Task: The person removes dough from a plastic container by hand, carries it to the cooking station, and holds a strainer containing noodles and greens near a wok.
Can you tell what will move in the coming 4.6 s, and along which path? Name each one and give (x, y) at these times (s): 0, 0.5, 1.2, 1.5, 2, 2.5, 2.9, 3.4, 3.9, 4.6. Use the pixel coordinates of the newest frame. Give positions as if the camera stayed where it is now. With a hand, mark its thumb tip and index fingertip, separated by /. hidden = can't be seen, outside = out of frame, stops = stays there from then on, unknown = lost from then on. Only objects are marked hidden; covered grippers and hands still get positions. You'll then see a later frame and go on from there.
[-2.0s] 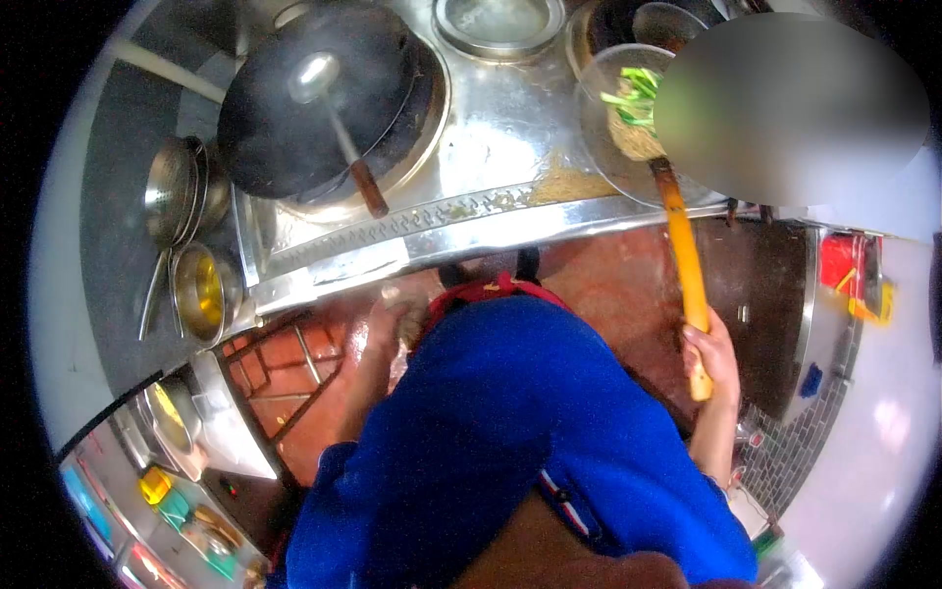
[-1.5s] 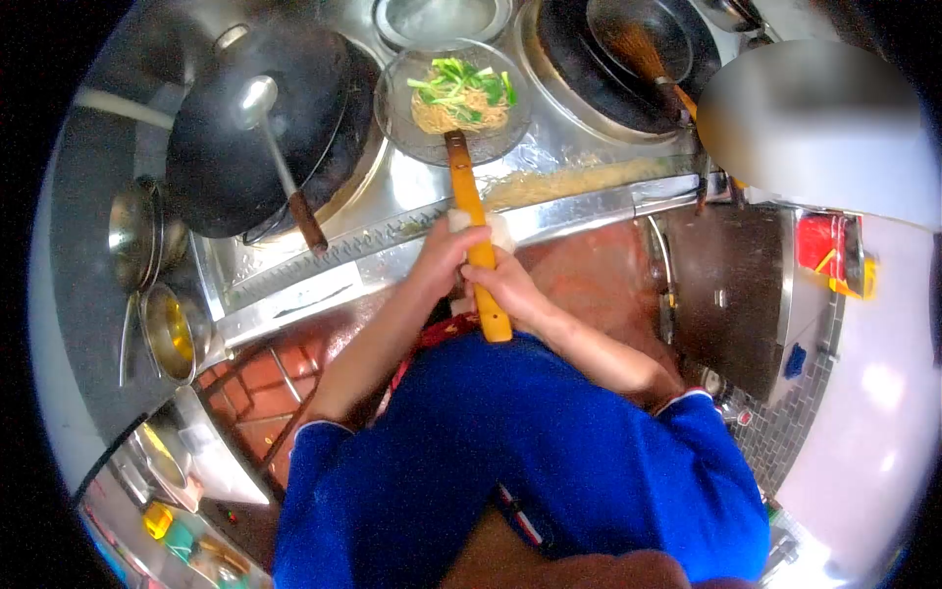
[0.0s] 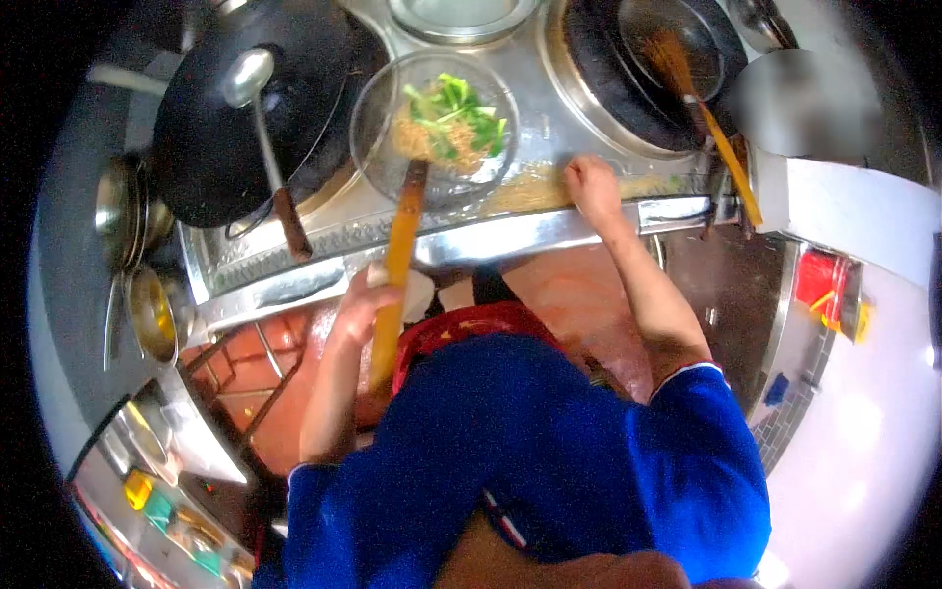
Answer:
mesh strainer with wooden handle holding noodles and greens: (431, 140) (422, 150) (415, 155) (413, 157) (413, 154) (418, 153) (418, 154) (410, 154) (400, 158) (399, 159)
white cloth: (411, 292) (400, 304) (346, 305) (352, 317) (356, 315) (360, 327) (366, 313) (383, 311) (382, 313) (384, 323)
bamboo wok brush: (680, 77) (680, 77) hidden hidden hidden (682, 75) (682, 71) (687, 191) (633, 188) (611, 180)
loose bunch of thin noodles: (559, 188) (559, 188) (559, 188) (559, 188) (559, 188) (559, 188) (559, 188) (559, 188) (542, 191) (525, 190)
left hand: (398, 291)/(378, 262) (392, 305)/(389, 283) (362, 306)/(361, 295) (368, 315)/(374, 304) (370, 317)/(380, 303) (357, 319)/(362, 308) (385, 323)/(378, 292) (377, 321)/(373, 293) (376, 323)/(370, 295) (379, 331)/(368, 298)
right hand: (570, 174)/(577, 171) (655, 197)/(659, 198) (569, 237)/(570, 234) (514, 261)/(515, 258) (364, 256)/(365, 247) (699, 131)/(719, 126) (699, 117)/(716, 97) (733, 246)/(729, 212) (660, 191)/(665, 184) (621, 144)/(602, 151)

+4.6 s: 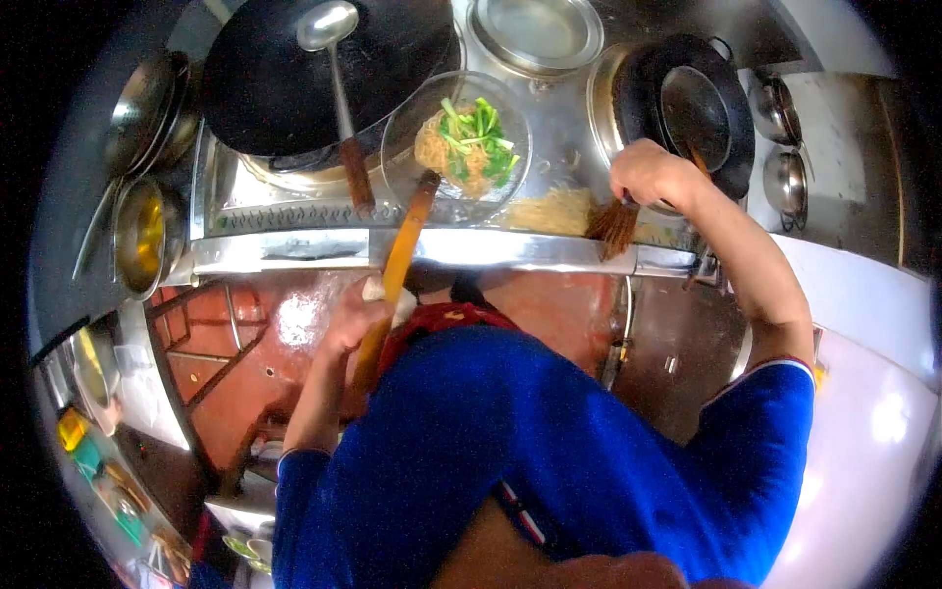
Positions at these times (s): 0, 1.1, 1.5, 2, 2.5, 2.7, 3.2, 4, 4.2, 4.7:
mesh strainer with wooden handle holding noodles and greens: (450, 155) (450, 156) (450, 152) (461, 136) (488, 103) (490, 95) (501, 94) (500, 81) (501, 82) (498, 63)
white cloth: (395, 302) (403, 300) (412, 297) (417, 283) (432, 268) (437, 261) (459, 282) (428, 249) (435, 250) (443, 237)
bamboo wok brush: (617, 221) (571, 198) (551, 199) (557, 183) (611, 226) (558, 201) (589, 184) (667, 215) (648, 214) (611, 204)
loose bunch of thin noodles: (548, 212) (529, 192) (532, 140) (547, 149) (563, 159) stops
left hand: (390, 307)/(382, 275) (404, 307)/(405, 292) (412, 303)/(411, 283) (415, 289)/(414, 269) (432, 273)/(429, 243) (436, 269)/(430, 237) (453, 290)/(444, 256) (420, 255)/(420, 220) (426, 258)/(423, 223) (435, 245)/(431, 209)
right hand: (642, 190)/(625, 193) (603, 142)/(580, 146) (597, 148)/(568, 148) (631, 173)/(597, 156) (688, 243)/(666, 211) (629, 226)/(610, 196) (657, 179)/(631, 163) (689, 200)/(684, 199) (647, 188)/(646, 189) (630, 169)/(618, 172)

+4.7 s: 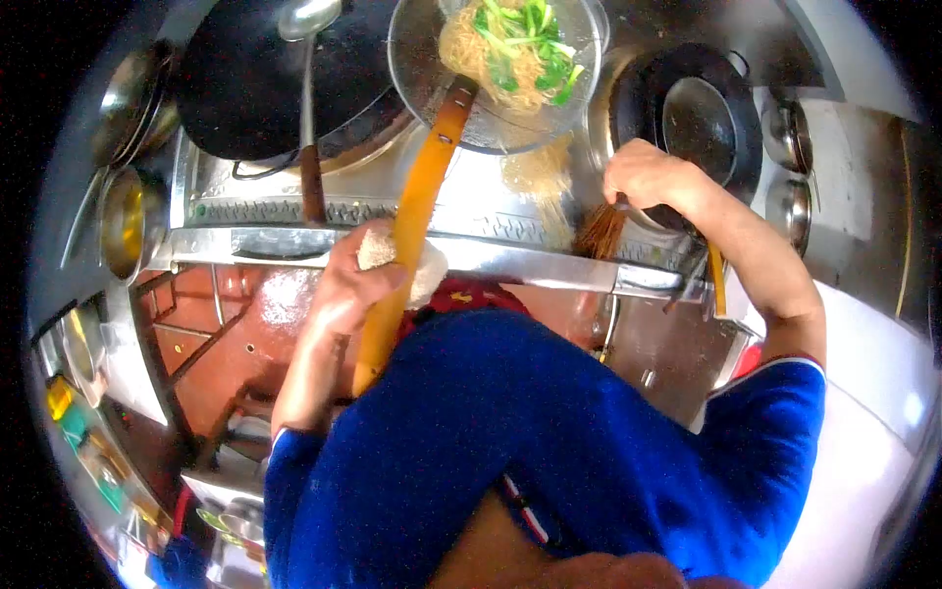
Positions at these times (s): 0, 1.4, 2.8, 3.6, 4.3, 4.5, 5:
mesh strainer with wooden handle holding noodles and greens: (489, 65) (479, 81) (441, 180) (469, 172) (459, 182) (457, 182) (477, 174)
white cloth: (411, 262) (387, 285) (367, 338) (402, 333) (395, 337) (393, 339) (397, 315)
bamboo wok brush: (605, 225) (727, 148) (696, 180) stops
loose bunch of thin noodles: (539, 174) (539, 174) (546, 136) (556, 136) (498, 154) (496, 155) hidden
left hand: (401, 272)/(400, 228) (378, 295)/(380, 259) (378, 353)/(376, 335) (410, 326)/(368, 291) (401, 339)/(358, 308) (394, 343)/(355, 306) (385, 329)/(383, 302)
right hand: (630, 191)/(616, 193) (751, 227)/(759, 203) (558, 150)/(588, 116) (617, 173)/(615, 139) (521, 168)/(512, 147) (493, 172)/(488, 172) (573, 251)/(570, 242)

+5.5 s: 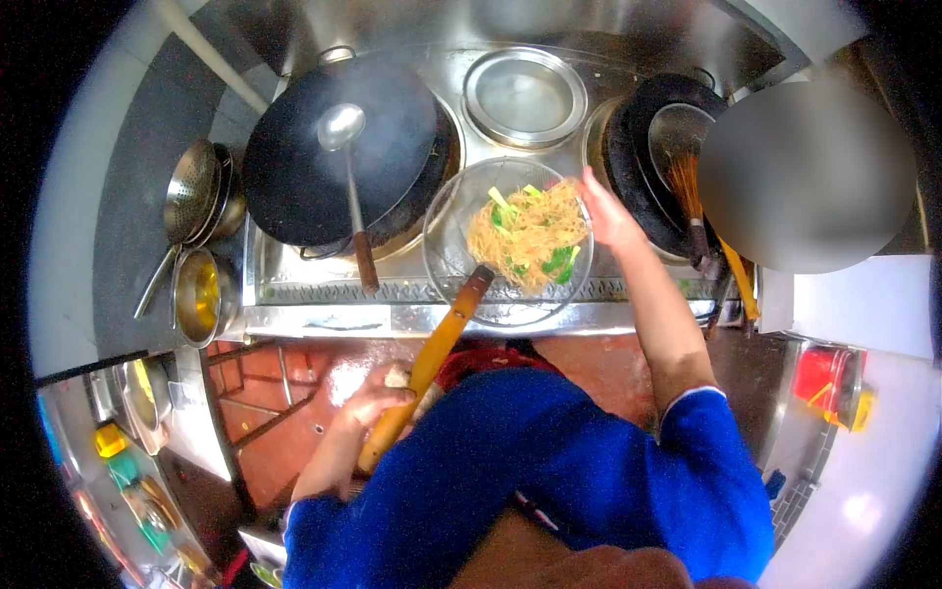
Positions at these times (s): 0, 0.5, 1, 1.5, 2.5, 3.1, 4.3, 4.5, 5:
mesh strainer with wooden handle holding noodles and greens: (505, 249) (491, 245) (523, 140) (485, 233) (463, 263) (441, 286) (435, 286) (414, 306) (418, 308)
white cloth: (403, 383) (416, 379) (464, 328) (403, 377) (393, 388) (404, 410) (389, 424) (385, 447) (426, 454)
left hand: (409, 398)/(413, 363) (417, 388)/(427, 358) (447, 332)/(452, 299) (415, 394)/(420, 368) (406, 403)/(410, 384) (420, 423)/(416, 405) (398, 438)/(404, 417) (398, 460)/(399, 441) (421, 457)/(416, 439)
right hand: (584, 175)/(557, 184) (563, 264)/(559, 248) (577, 303)/(575, 294) (596, 234)/(592, 234) (560, 181)/(562, 160) (535, 251)/(525, 212) (573, 203)/(579, 189) (556, 199)/(565, 187) (504, 251)/(499, 245)

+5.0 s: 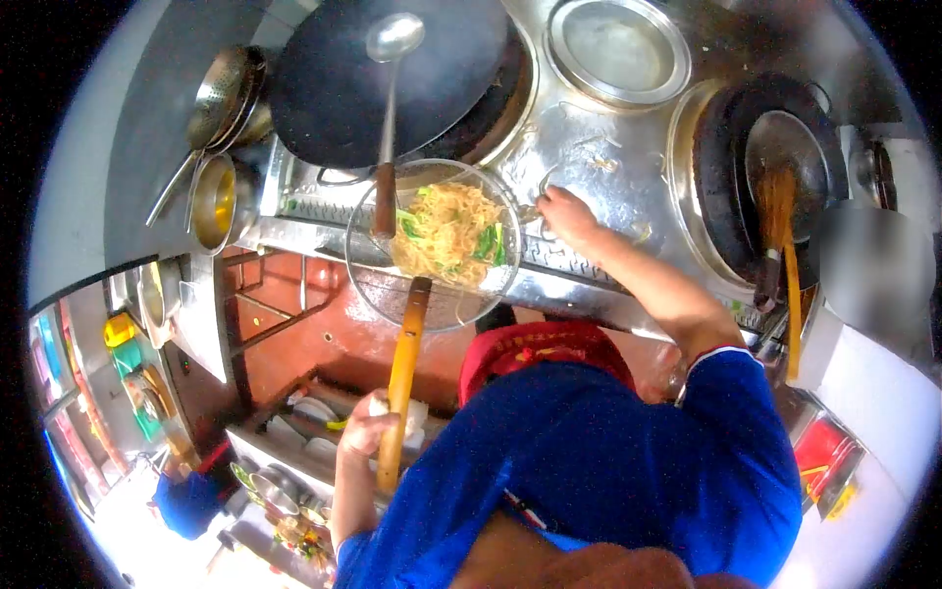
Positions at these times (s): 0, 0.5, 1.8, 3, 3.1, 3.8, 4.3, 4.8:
mesh strainer with wooden handle holding noodles and greens: (433, 256) (468, 241) (495, 222) (589, 170) (589, 168) (590, 205) (612, 130) (598, 38)
white cloth: (403, 417) (392, 389) (413, 359) (520, 279) (490, 308) (442, 353) (408, 322) (315, 310)
left hand: (397, 420)/(398, 397) (398, 402)/(407, 376) (409, 371)/(421, 343) (533, 288)/(531, 282) (516, 302)/(514, 295) (445, 345)/(443, 329) (401, 317)/(409, 307) (314, 296)/(326, 301)
right hand: (546, 213)/(544, 204) (602, 173)/(600, 168) (566, 209)/(566, 196) (541, 256)/(545, 248) (543, 258)/(552, 250) (582, 314)/(587, 312) (596, 248)/(602, 245) (590, 92)/(587, 98)

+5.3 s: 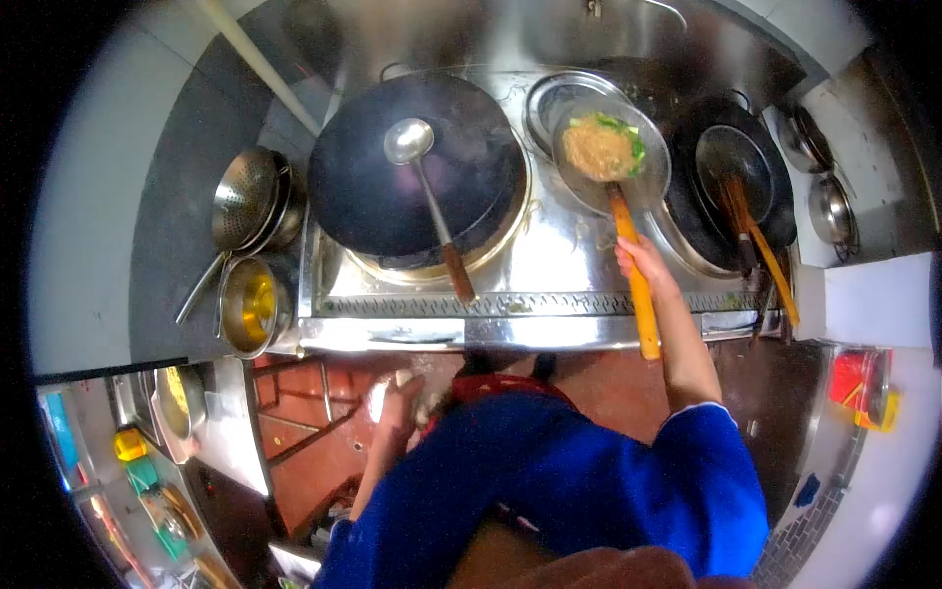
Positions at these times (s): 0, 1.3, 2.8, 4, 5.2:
mesh strainer with wooden handle holding noodles and greens: (611, 161) (612, 245) stops
white cloth: (406, 392) (422, 388) (361, 401) (412, 439) (354, 483)
steel ladle with brown handle: (433, 206) (433, 206) (281, 288) (462, 234) (482, 287)
left hand: (418, 383)/(420, 378) (430, 379)/(429, 368) (353, 394)/(357, 390) (400, 432)/(404, 427) (355, 491)/(350, 469)
right hand: (619, 238)/(623, 241) (645, 309)/(654, 300) (309, 332)/(293, 306) (469, 287)/(470, 279) (480, 405)/(486, 376)

